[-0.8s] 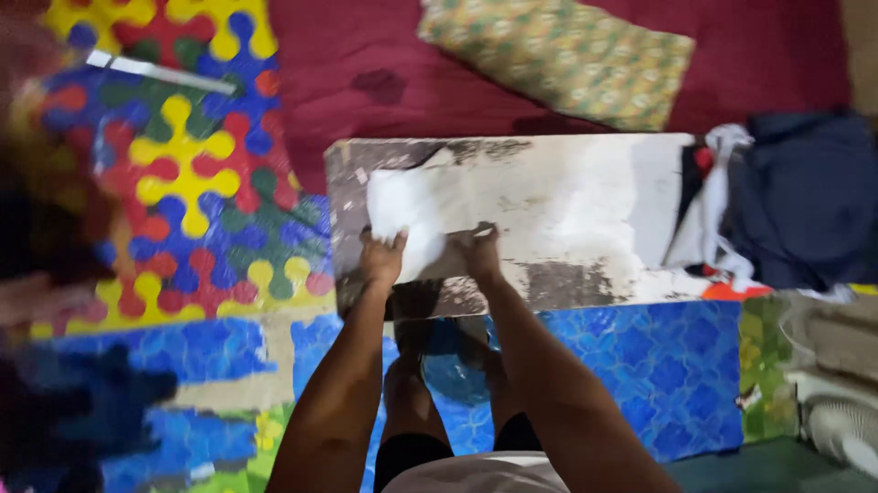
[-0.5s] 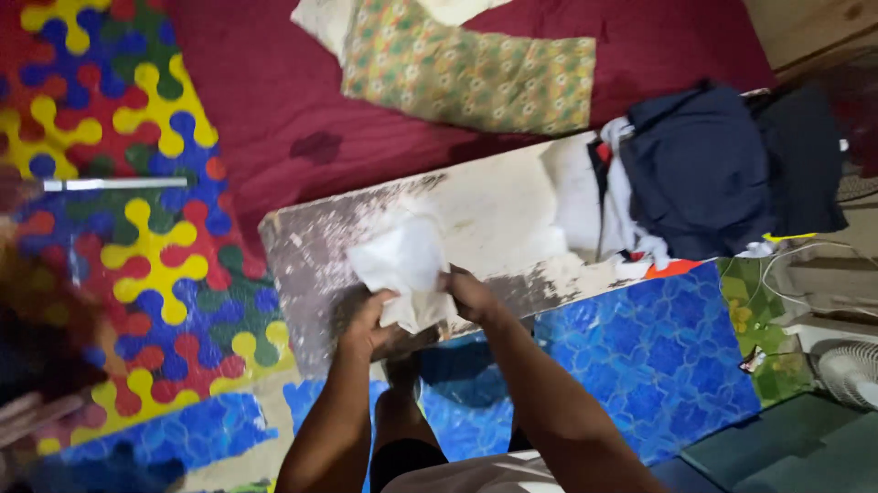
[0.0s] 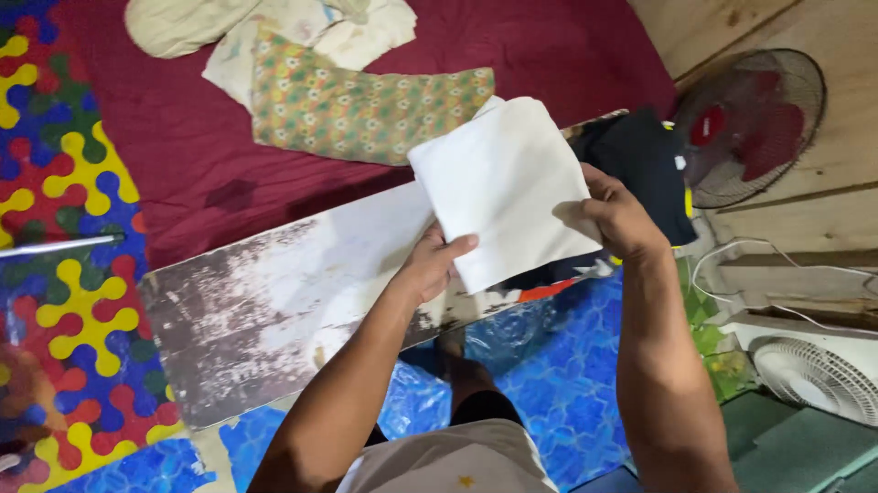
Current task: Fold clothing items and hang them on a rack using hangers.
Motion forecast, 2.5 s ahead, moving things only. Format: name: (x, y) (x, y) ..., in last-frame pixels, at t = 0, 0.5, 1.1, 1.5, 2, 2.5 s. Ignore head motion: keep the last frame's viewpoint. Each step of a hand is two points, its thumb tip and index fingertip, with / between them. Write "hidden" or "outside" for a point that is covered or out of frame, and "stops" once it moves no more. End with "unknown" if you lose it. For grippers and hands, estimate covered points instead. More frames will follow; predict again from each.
folded white garment: (503, 193) (556, 171) (544, 195) (551, 195) hidden hidden
left hand: (470, 238)/(468, 217) (542, 200)/(538, 158) (547, 221)/(536, 166) (414, 338)/(392, 325) outside outside
right hand: (560, 212)/(548, 176) (542, 210)/(567, 165) (525, 235)/(556, 185) (489, 292)/(493, 266) outside/(120, 487) outside

